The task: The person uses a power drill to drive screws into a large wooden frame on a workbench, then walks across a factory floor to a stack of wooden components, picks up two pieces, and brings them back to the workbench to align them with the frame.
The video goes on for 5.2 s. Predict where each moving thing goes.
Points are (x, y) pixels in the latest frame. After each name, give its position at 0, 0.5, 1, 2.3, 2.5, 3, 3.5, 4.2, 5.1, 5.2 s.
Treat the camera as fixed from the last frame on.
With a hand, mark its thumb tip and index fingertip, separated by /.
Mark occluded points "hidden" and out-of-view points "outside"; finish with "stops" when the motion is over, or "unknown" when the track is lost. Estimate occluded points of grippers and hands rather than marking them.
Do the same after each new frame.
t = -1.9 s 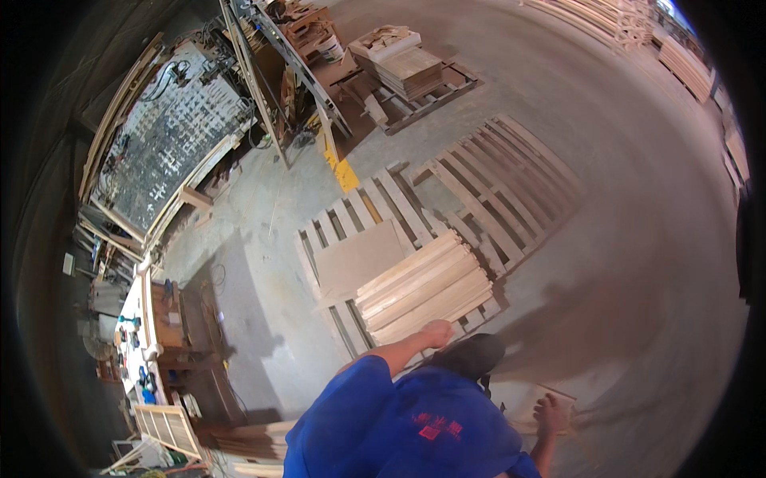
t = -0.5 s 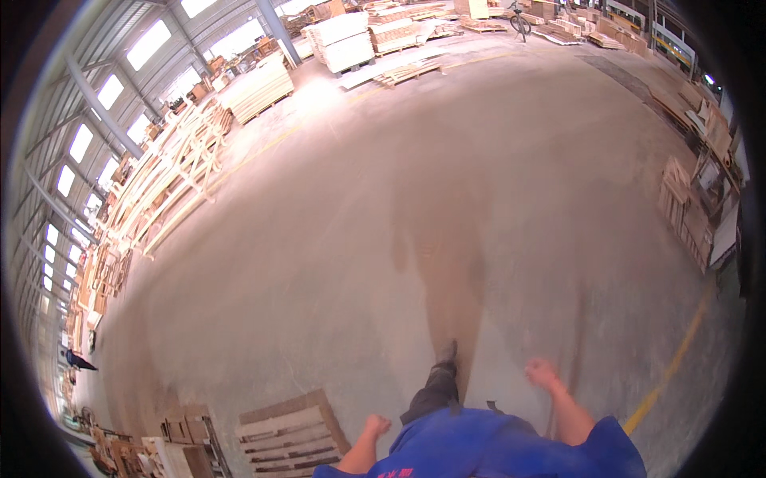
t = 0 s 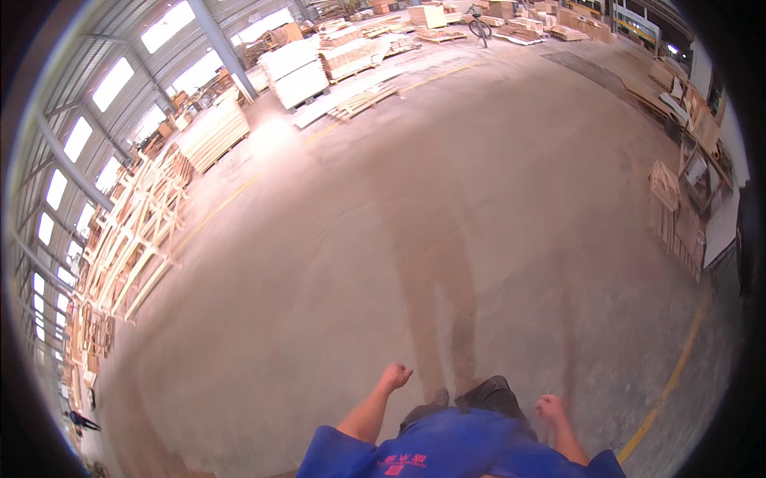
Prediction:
left hand: (411, 371)/(404, 377) (457, 298)/(449, 309) (496, 218)/(494, 221) (589, 115)/(587, 116) (603, 109)/(601, 111) (614, 110)/(613, 111) (623, 98)/(623, 99) (632, 100)/(631, 100) (648, 96)/(646, 97) (649, 99)/(647, 100)
right hand: (538, 405)/(536, 404) (584, 314)/(582, 316) (609, 246)/(607, 251) (644, 156)/(643, 159) (649, 158)/(648, 160) (663, 128)/(662, 130) (660, 123)/(660, 126) (671, 120)/(671, 121) stops

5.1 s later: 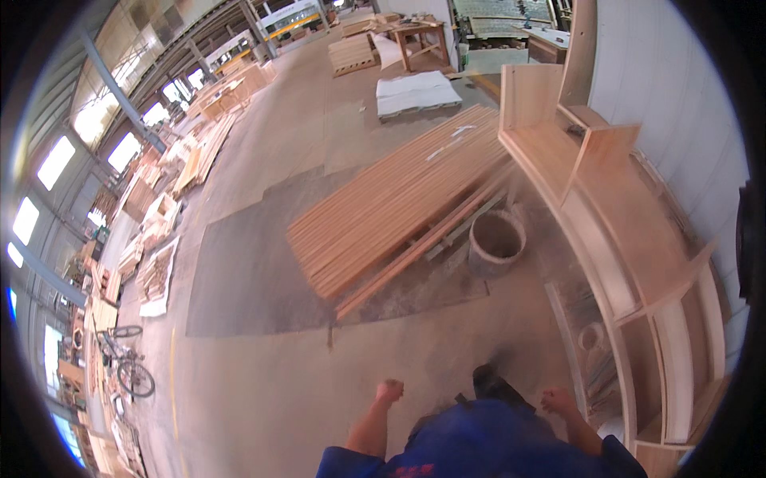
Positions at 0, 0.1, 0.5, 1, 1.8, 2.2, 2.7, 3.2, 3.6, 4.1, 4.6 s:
left hand: (404, 384)/(403, 389) (414, 383)/(410, 386) (466, 306)/(465, 311) (526, 195)/(526, 207) (526, 204)/(524, 214) (529, 200)/(528, 210) (535, 199)/(535, 208) (525, 205)/(529, 213) (484, 294)/(481, 302) (371, 390)/(375, 396) (289, 386)/(295, 390)
right hand: (545, 400)/(544, 401) (551, 386)/(551, 387) (580, 340)/(579, 340) (572, 343)/(574, 343) (581, 356)/(579, 364) (576, 357)/(573, 366) (567, 350)/(564, 359) (570, 334)/(572, 335) (600, 334)/(586, 339) (569, 304)/(566, 311) (377, 308)/(382, 310)

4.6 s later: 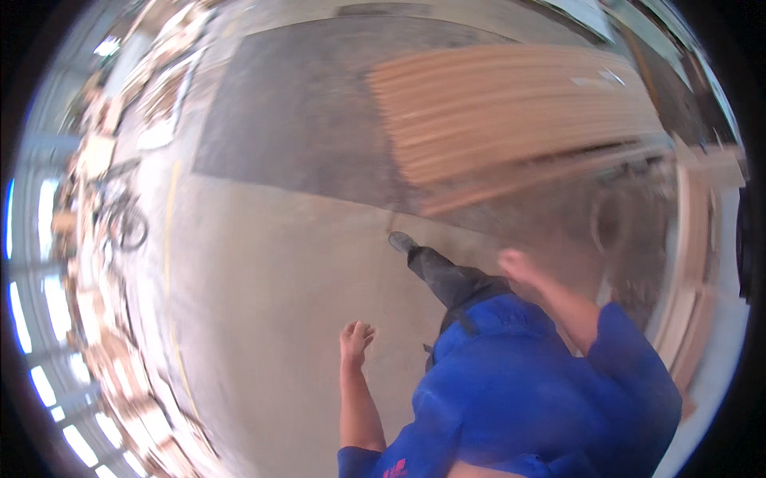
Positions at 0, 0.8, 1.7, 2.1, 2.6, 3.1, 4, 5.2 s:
left hand: (360, 322)/(363, 322) (308, 316)/(308, 319) (200, 144)/(204, 149) (199, 131)/(201, 137) (181, 78)/(184, 81) (181, 68)/(183, 71) (174, 54)/(175, 56) (178, 48)/(172, 53)
right hand: (502, 262)/(501, 261) (278, 142)/(279, 145) (266, 61)/(265, 63) (241, 42)/(242, 44) (222, 24)/(222, 25) (211, 5)/(212, 7) (187, 15)/(191, 16) (194, 11)/(196, 11)

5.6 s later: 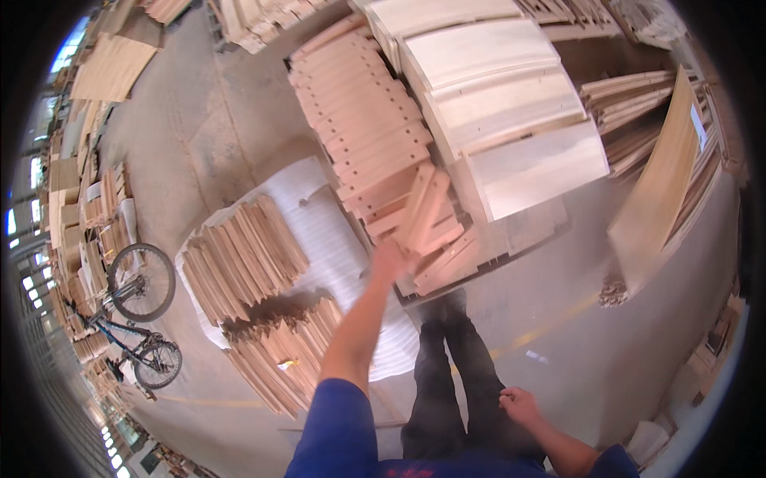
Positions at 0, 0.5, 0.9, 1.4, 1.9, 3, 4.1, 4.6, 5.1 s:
short wooden bar with two holes: (414, 206) (450, 355) (398, 410) outside outside outside outside outside outside
short wooden bar with two holes: (429, 212) (470, 352) (447, 365) (393, 436) outside outside outside outside outside
left hand: (415, 255)/(397, 248) (476, 400)/(465, 394) (406, 429)/(423, 417) outside outside outside outside outside outside
right hand: (503, 398)/(503, 395) (451, 377)/(456, 356) (425, 384)/(434, 357) (397, 447)/(394, 433) outside outside outside outside outside

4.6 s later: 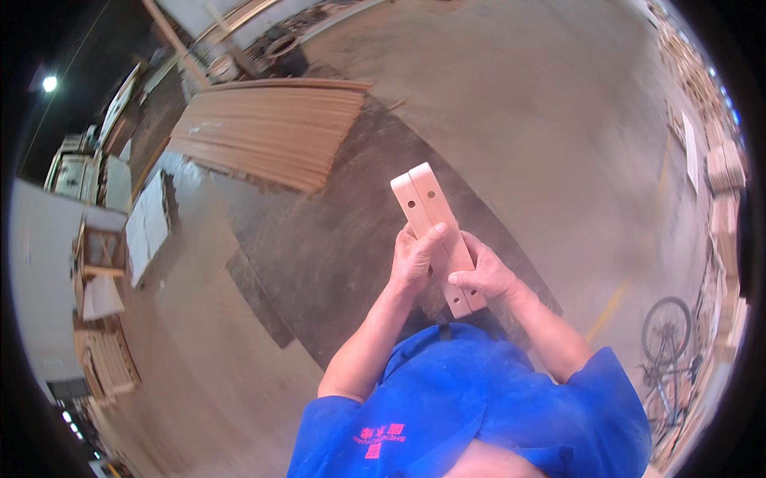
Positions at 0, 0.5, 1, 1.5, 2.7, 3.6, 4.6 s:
short wooden bar with two holes: (430, 246) (506, 111) (533, 40) (542, 6) outside outside outside
short wooden bar with two holes: (449, 238) (520, 111) (543, 39) (549, 8) outside outside outside
left hand: (443, 228)/(444, 218) (518, 101)/(512, 103) (522, 29)/(518, 36) outside/(538, 4) outside outside outside
right hand: (453, 279)/(446, 234) (518, 130)/(522, 111) (556, 44)/(532, 46) (560, 11)/(541, 6) outside outside outside

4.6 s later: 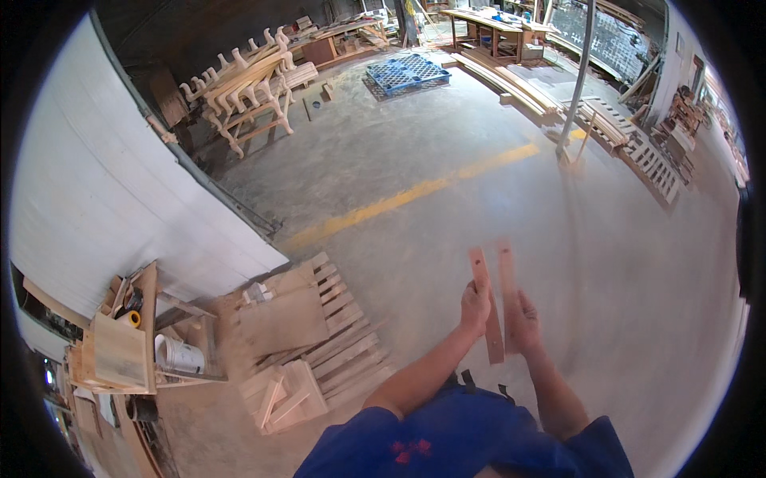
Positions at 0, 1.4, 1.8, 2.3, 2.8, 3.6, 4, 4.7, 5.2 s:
short wooden bar with two holes: (487, 306) (496, 84) (486, 66) (469, 59) (485, 47) (523, 29) (536, 34) (540, 20) (518, 25)
short wooden bar with two holes: (510, 298) (500, 82) (490, 65) (505, 59) (523, 45) (533, 25) (546, 33) (558, 44) (542, 36)
left hand: (481, 276)/(486, 281) (491, 72)/(488, 73) (486, 64)/(484, 66) (462, 53)/(462, 55) (482, 43)/(481, 44) (522, 25)/(523, 27) (535, 30)/(538, 34) (538, 18)/(543, 21) (522, 27)/(521, 26)
right hand: (512, 303)/(511, 290) (503, 86)/(504, 85) (496, 65)/(494, 66) (504, 58)/(503, 62) (527, 46)/(520, 44) (540, 27)/(540, 26) (549, 32)/(552, 34) (557, 43)/(557, 45) (542, 35)/(543, 38)

